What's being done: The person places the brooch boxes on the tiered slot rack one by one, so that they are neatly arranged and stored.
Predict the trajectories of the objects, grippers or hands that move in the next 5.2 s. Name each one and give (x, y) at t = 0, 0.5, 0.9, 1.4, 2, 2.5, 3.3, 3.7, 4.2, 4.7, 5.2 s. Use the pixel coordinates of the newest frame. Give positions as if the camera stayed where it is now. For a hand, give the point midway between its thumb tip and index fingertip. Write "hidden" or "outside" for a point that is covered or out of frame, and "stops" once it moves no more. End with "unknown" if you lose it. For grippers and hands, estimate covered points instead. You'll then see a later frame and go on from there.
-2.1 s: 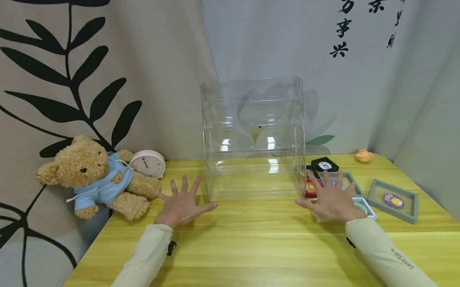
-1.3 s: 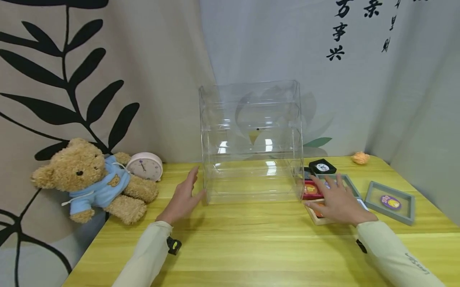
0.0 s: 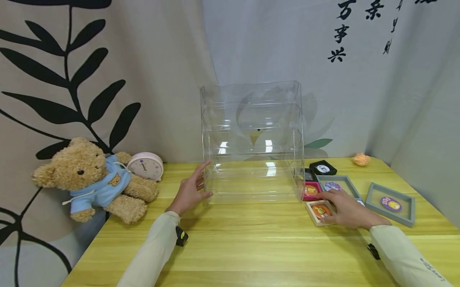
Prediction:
beige square brooch box with orange badge: (321, 212) (322, 213) (318, 211) (309, 203) (298, 182) (281, 139) (262, 83) (257, 84) (253, 88) (250, 86) (248, 89)
right hand: (312, 208) (318, 214) (313, 213) (305, 202) (295, 179) (281, 136) (260, 84) (255, 84) (250, 85) stops

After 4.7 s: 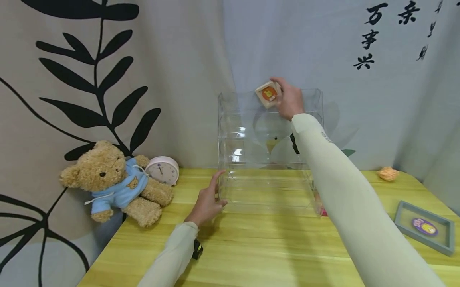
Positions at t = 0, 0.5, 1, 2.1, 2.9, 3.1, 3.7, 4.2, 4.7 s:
beige square brooch box with orange badge: (269, 94) (267, 96) (255, 100) stops
pink square brooch box with orange badge: (323, 209) (323, 209) (323, 209) (323, 209) (334, 205) (335, 205) (336, 211) (339, 203) (344, 186)
right hand: (271, 87) (270, 90) (260, 100) (342, 201) (329, 206) (327, 205) (330, 212) (331, 203) (339, 184)

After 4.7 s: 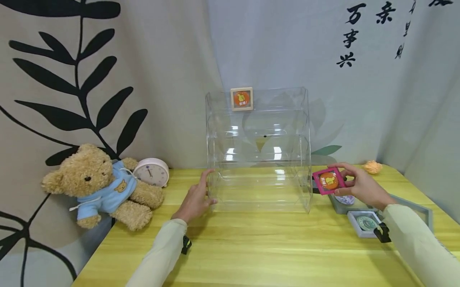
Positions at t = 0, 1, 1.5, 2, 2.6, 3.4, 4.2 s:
pink square brooch box with orange badge: (328, 181) (304, 113) (279, 91) (275, 92) (268, 93) (265, 98) (265, 98)
right hand: (326, 179) (306, 109) (278, 87) (272, 90) (265, 91) (270, 93) (317, 134)

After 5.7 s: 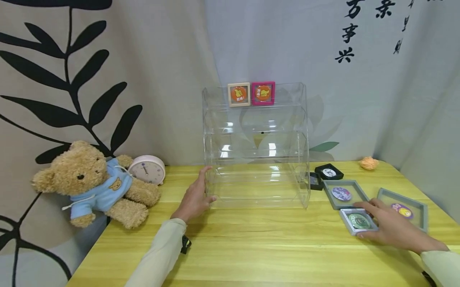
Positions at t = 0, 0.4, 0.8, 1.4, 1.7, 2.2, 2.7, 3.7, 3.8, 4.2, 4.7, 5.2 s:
white square brooch box with green badge: (359, 221) (352, 221) (352, 228) (341, 215) (334, 200) (317, 191) (306, 176) (264, 120) (262, 114) (256, 113) (250, 116) (245, 119)
right hand: (348, 221) (343, 223) (349, 228) (336, 211) (333, 199) (318, 187) (306, 174) (263, 120) (261, 114) (255, 112) (250, 113) (248, 112)

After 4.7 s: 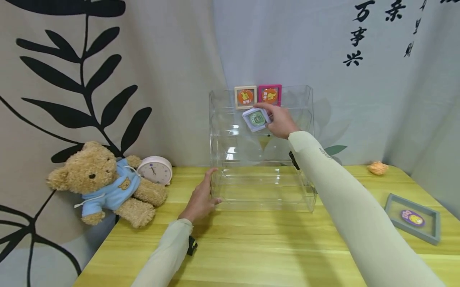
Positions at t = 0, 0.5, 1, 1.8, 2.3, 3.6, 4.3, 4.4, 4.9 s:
large gray brooch box with purple-and-white badge: (347, 202) (347, 202) (347, 202) (347, 202) (347, 202) hidden (362, 195) (364, 193) (363, 191)
right hand: (257, 116) (255, 115) (268, 119) (355, 166) (384, 187) unknown

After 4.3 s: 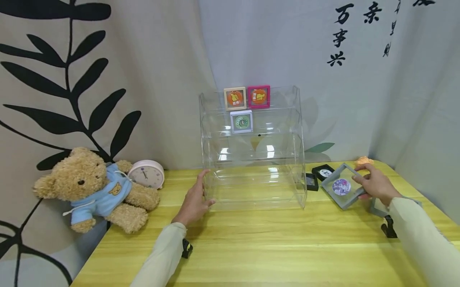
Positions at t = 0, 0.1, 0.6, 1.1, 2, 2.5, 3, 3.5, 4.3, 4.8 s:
large gray brooch box with purple-and-white badge: (343, 187) (344, 184) (341, 181) (337, 167) (294, 113) (269, 99) (275, 107) (273, 116) (269, 117) (269, 117)
right hand: (348, 174) (348, 172) (347, 165) (350, 153) (302, 91) (272, 83) (278, 92) (277, 98) (282, 101) (320, 120)

